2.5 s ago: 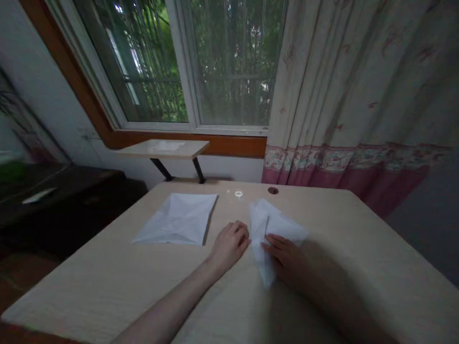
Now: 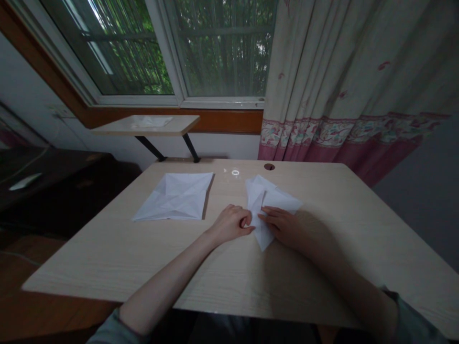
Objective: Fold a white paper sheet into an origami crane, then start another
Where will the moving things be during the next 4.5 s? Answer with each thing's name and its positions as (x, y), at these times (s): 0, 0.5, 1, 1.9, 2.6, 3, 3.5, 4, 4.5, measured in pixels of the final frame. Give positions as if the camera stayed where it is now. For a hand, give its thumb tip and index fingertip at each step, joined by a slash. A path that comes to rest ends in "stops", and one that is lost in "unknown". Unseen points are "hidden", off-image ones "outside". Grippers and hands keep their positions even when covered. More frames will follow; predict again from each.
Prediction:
white origami paper sheet: (266, 206) (266, 206) (267, 206) (266, 205) (266, 206) (265, 205) (261, 205) (260, 204) (259, 200)
left hand: (254, 228)/(247, 226) (257, 236)/(246, 236) (259, 249)/(245, 244) (253, 220)/(255, 220) (250, 221)/(256, 219) (250, 220)/(260, 214) (260, 230)/(259, 228) (258, 226)/(261, 219) (260, 232)/(256, 210)
right hand: (272, 224)/(258, 218) (272, 224)/(258, 218) (274, 224)/(259, 217) (274, 222)/(260, 219) (274, 222)/(259, 216) (273, 218)/(261, 214) (276, 215)/(266, 207) stops

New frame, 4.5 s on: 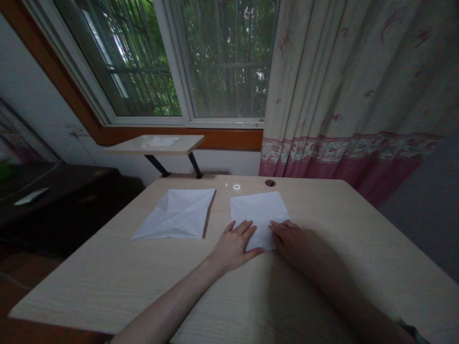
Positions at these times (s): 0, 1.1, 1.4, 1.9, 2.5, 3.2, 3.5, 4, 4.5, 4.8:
left hand: (263, 252)/(258, 228) (255, 236)/(256, 235) (250, 230)/(251, 230) (252, 231)/(249, 232) (251, 234)/(254, 225) (251, 236)/(258, 230) (253, 242)/(263, 236) (253, 249)/(264, 246) (260, 256)/(265, 240) (261, 259)/(266, 240)
right hand: (279, 235)/(268, 228) (270, 243)/(264, 235) (276, 234)/(270, 232) (278, 221)/(282, 216) (277, 229)/(271, 225) (274, 233)/(271, 222) (276, 229)/(273, 221) (279, 229)/(274, 221) stops

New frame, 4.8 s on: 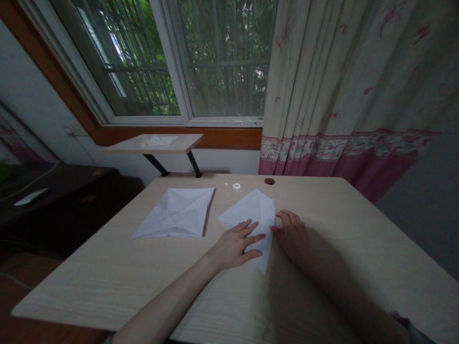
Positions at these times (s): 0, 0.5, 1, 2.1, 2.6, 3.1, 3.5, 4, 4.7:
left hand: (261, 256)/(265, 237) (259, 248)/(264, 235) (258, 245)/(263, 235) (256, 242)/(263, 234) (255, 241)/(263, 234) (255, 241)/(263, 234) (255, 240)/(262, 234) stops
right hand: (276, 224)/(276, 217) (281, 226)/(279, 231) (283, 228)/(280, 234) (278, 234)/(277, 238) (276, 245)/(277, 248) (272, 256)/(276, 256) (272, 265)/(275, 265) (271, 268)/(275, 268) (277, 226)/(276, 234)

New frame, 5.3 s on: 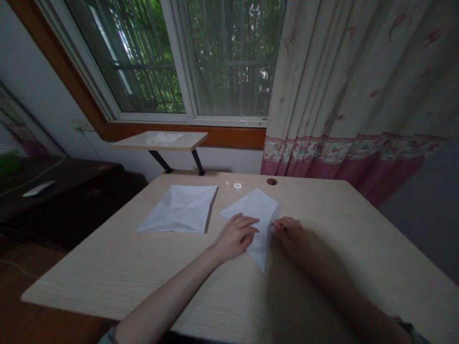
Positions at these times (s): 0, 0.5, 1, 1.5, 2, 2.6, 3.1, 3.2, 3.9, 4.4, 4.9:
left hand: (251, 236)/(261, 235) (251, 234)/(259, 234) (262, 253)/(264, 236) (254, 228)/(251, 233) (244, 218)/(242, 223) (245, 221)/(249, 209) (250, 228)/(258, 219) (251, 229)/(258, 218) (248, 230)/(260, 225) (247, 231)/(258, 227) (250, 237)/(261, 234)
right hand: (277, 225)/(274, 228) (279, 237)/(268, 232) (280, 231)/(275, 230) (279, 232)/(274, 229) (275, 227)/(273, 231) (273, 228)/(271, 227) (276, 229)/(268, 219) (277, 230)/(267, 219) (277, 234)/(269, 225) (275, 234)/(265, 224) (273, 237)/(265, 227)

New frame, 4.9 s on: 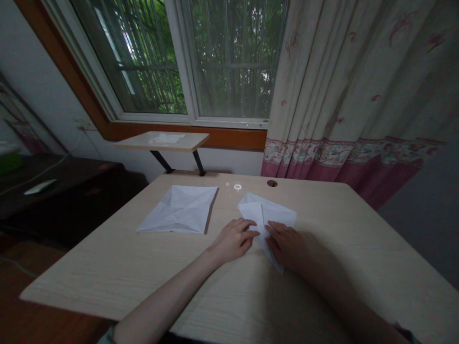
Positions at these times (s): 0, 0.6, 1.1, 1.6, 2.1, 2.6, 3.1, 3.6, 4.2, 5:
left hand: (250, 238)/(261, 236) (248, 236)/(257, 235) (251, 231)/(252, 233) (252, 233)/(250, 233) (249, 230)/(249, 231) (249, 230)/(249, 232) (252, 238)/(251, 238) (257, 250)/(247, 249) (263, 266)/(248, 264) (261, 247)/(248, 249)
right hand: (273, 239)/(265, 229) (275, 239)/(261, 235) (272, 243)/(257, 237) (272, 243)/(257, 235) (272, 242)/(260, 237) stops

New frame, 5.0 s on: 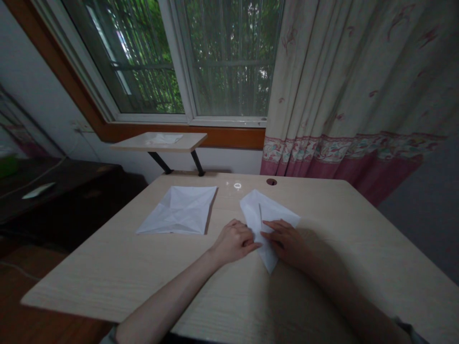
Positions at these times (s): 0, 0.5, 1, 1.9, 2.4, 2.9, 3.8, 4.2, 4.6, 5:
white origami paper sheet: (267, 221) (267, 222) (263, 222) (260, 223) (262, 223) (261, 223) (261, 234) (260, 238) (256, 237) (253, 235)
left hand: (262, 246)/(248, 248) (252, 231)/(255, 229) (251, 229)/(253, 229) (255, 239)/(261, 231) (260, 247)/(264, 230) (261, 256)/(264, 232) (245, 223)/(248, 216) (244, 221)/(247, 211) (244, 221)/(248, 212) (251, 228)/(252, 218)
right hand: (274, 240)/(262, 237) (278, 235)/(265, 230) (276, 232)/(264, 223) (284, 221)/(280, 213) (287, 218)/(288, 207) (289, 215)/(287, 207) (292, 226)/(280, 223) (277, 229)/(268, 221) (266, 240)/(258, 226) (266, 242)/(256, 230)

